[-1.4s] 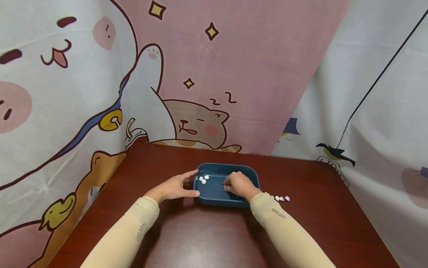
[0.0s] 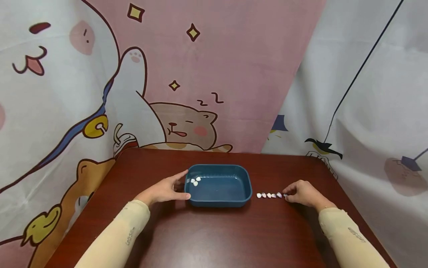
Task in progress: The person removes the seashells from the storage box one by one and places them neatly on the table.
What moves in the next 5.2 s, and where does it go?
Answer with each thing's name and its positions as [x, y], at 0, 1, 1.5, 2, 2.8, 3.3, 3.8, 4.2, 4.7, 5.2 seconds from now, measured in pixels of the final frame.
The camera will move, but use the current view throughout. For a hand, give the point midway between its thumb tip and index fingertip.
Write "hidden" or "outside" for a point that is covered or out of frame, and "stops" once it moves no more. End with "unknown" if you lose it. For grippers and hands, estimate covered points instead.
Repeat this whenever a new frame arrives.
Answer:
small white seashell: [198, 179] [198, 179] [198, 179] [201, 182] [216, 189] [214, 188] stops
right hand: [289, 198] [288, 184] [217, 175] [205, 182] [221, 190] [219, 188] [221, 191] [219, 189] stops

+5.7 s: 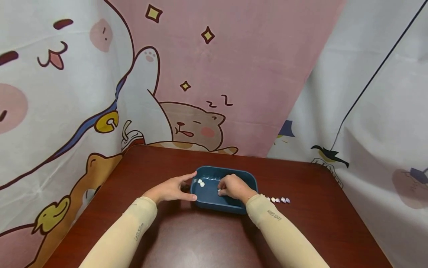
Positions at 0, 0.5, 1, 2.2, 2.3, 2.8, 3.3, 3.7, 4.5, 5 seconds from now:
small white seashell: [219, 191] [235, 179] [293, 194] [292, 200] stops
right hand: [222, 192] [239, 180] [298, 195] [300, 185] [297, 182] [218, 183] [205, 188] [205, 187] [211, 191] [212, 192]

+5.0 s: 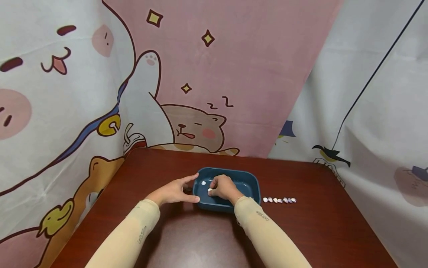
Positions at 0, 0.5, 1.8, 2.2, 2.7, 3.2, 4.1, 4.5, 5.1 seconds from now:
small white seashell: [210, 191] [213, 190] [256, 175] [302, 197] [298, 200] stops
right hand: [214, 193] [216, 191] [260, 178] [307, 199] [303, 202] [303, 201] [207, 184] stops

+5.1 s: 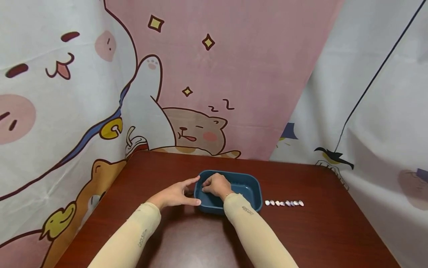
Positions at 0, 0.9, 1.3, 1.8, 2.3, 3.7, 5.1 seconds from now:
small white seashell: [204, 187] [229, 192] [229, 194] [226, 187] [225, 191] stops
right hand: [207, 189] [231, 195] [232, 196] [232, 197] [229, 190] [229, 194] [226, 194]

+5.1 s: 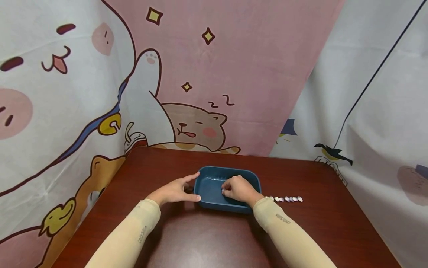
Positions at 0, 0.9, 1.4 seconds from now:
small white seashell: [223, 190] [308, 189] [307, 197]
right hand: [226, 190] [313, 192] [314, 199]

